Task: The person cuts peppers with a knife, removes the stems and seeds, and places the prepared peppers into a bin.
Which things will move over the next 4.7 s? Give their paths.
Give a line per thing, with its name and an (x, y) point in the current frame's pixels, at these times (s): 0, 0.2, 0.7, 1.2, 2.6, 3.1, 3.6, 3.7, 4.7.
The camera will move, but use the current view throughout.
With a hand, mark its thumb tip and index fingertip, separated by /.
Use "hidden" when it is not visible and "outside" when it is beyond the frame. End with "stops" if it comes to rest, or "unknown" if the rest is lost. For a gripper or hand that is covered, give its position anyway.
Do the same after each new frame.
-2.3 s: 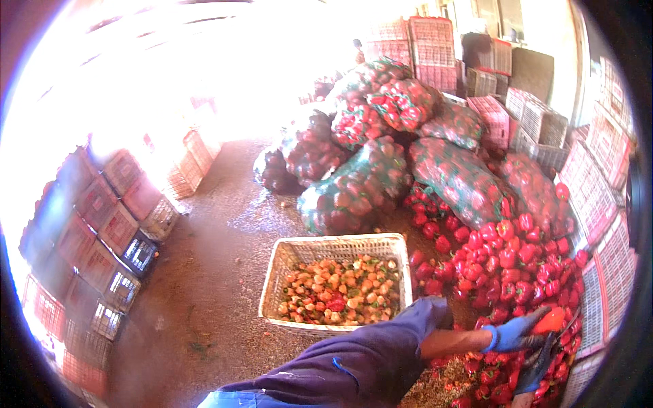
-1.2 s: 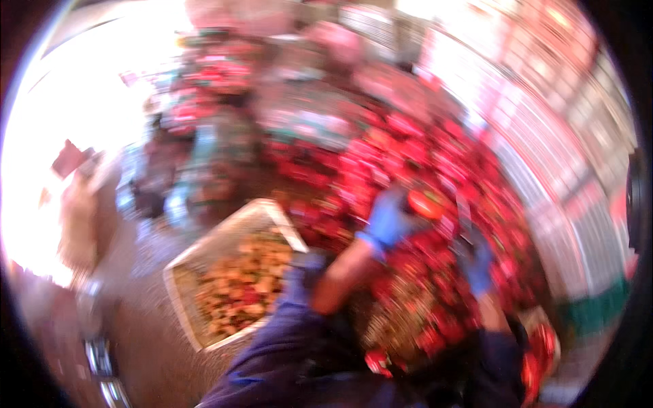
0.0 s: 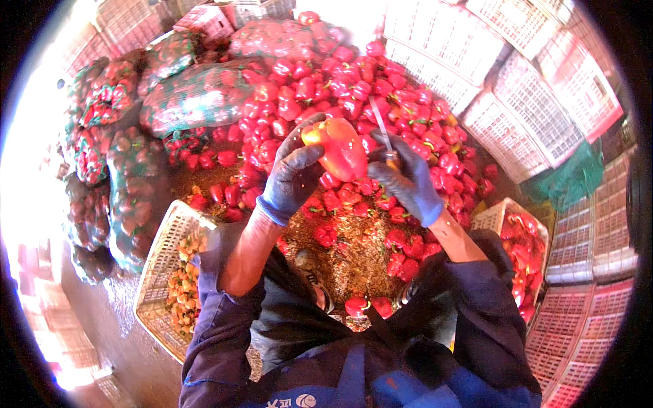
small curved knife: (384, 133) (379, 144) (409, 134) (397, 146) (453, 144) (448, 158) (439, 151) (434, 153) (583, 210)
orange-red bell pepper: (337, 148) (355, 159) (381, 174) (375, 165) (419, 162) (411, 177) (389, 159) (400, 160) (566, 214)
left hand: (319, 150)/(324, 115) (367, 172)/(352, 128) (375, 177)/(378, 144) (376, 185)/(368, 146) (374, 162)/(379, 152) (396, 185)/(394, 162) (382, 180)/(381, 165) (388, 181)/(390, 172) (329, 140)/(336, 128)
right hand: (371, 169)/(374, 141) (364, 183)/(370, 143) (396, 176)/(388, 156) (386, 180)/(389, 160) (429, 173)/(438, 160) (428, 188)/(429, 181) (420, 178)/(419, 169) (416, 176)/(413, 166) (564, 219)/(578, 218)

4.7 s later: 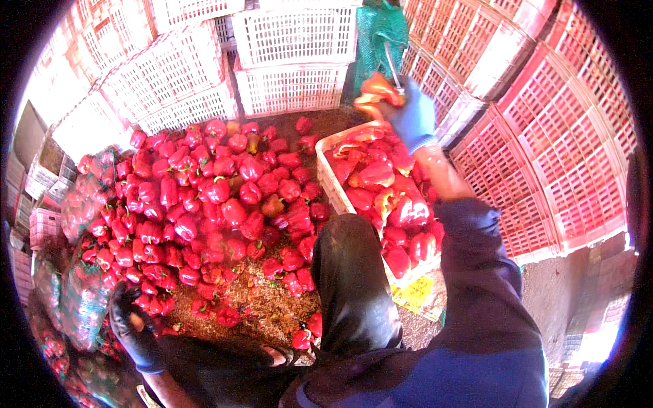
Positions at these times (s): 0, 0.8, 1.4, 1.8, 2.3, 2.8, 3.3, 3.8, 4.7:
small curved knife: (393, 69) hidden hidden hidden hidden (231, 143) (259, 145) (172, 227) (159, 213)
red bell pepper: hidden hidden hidden hidden hidden hidden hidden (133, 265) (137, 238)
left hand: (119, 306)/(119, 285) (124, 308)/(123, 297) (124, 365)/(119, 356) outside outside (182, 340)/(174, 331) (206, 349)/(199, 345) (147, 280)/(122, 247) (152, 250)/(122, 231)
right hand: (380, 102)/(396, 82) (364, 117)/(372, 110) (222, 196)/(226, 186) (161, 240)/(165, 232) (168, 182)/(170, 181) (232, 152)/(223, 149) (269, 169)/(256, 154) (160, 234)/(164, 232) (167, 244)/(161, 221)

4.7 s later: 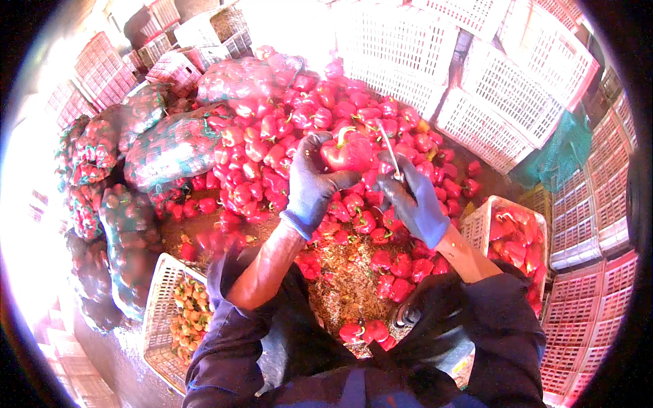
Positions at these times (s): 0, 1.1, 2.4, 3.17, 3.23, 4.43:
small curved knife: (390, 153) (384, 161) (424, 160) (399, 156) (396, 157) (515, 221)
red bell pepper: (348, 152) (364, 178) (387, 175) (359, 182) (356, 183) hidden
left hand: (359, 175)/(332, 133) (368, 192)/(366, 159) (360, 177)/(357, 163) (333, 163)/(330, 155) (326, 158)/(323, 152) (294, 161)/(295, 152)
right hand: (379, 182)/(379, 159) (365, 209)/(375, 151) (405, 175)/(399, 154) (380, 194)/(385, 163) (376, 197)/(381, 165) (505, 230)/(517, 224)

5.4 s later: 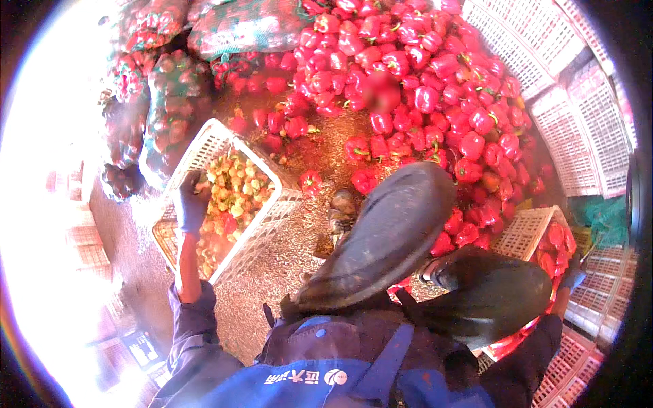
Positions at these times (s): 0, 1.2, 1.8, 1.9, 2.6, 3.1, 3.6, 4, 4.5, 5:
small curved knife: (589, 252) (553, 129) (516, 135) (515, 134) (534, 129) (551, 147) (526, 138) (552, 144) (543, 135) (519, 130)
red bell pepper: hidden (403, 86) (497, 103) (497, 103) (504, 126) (506, 135) (497, 141) (503, 133) (518, 150) (493, 153)
left hand: (210, 181)/(204, 162) (398, 89)/(400, 62) (501, 126)/(492, 78) (502, 125)/(491, 78) (498, 136)/(497, 104) (494, 100)/(503, 113) (494, 136)/(494, 132) (486, 118)/(481, 109) (504, 141)/(509, 133) (500, 148)/(504, 130)
right hand: (578, 256)/(579, 254) (532, 140)/(530, 131) (502, 159)/(513, 135) (501, 158)/(513, 133) (503, 151)/(531, 116) (517, 151)/(520, 132) (507, 150)/(517, 139) (517, 151)/(525, 140) (509, 154)/(518, 138) (504, 167)/(514, 146)

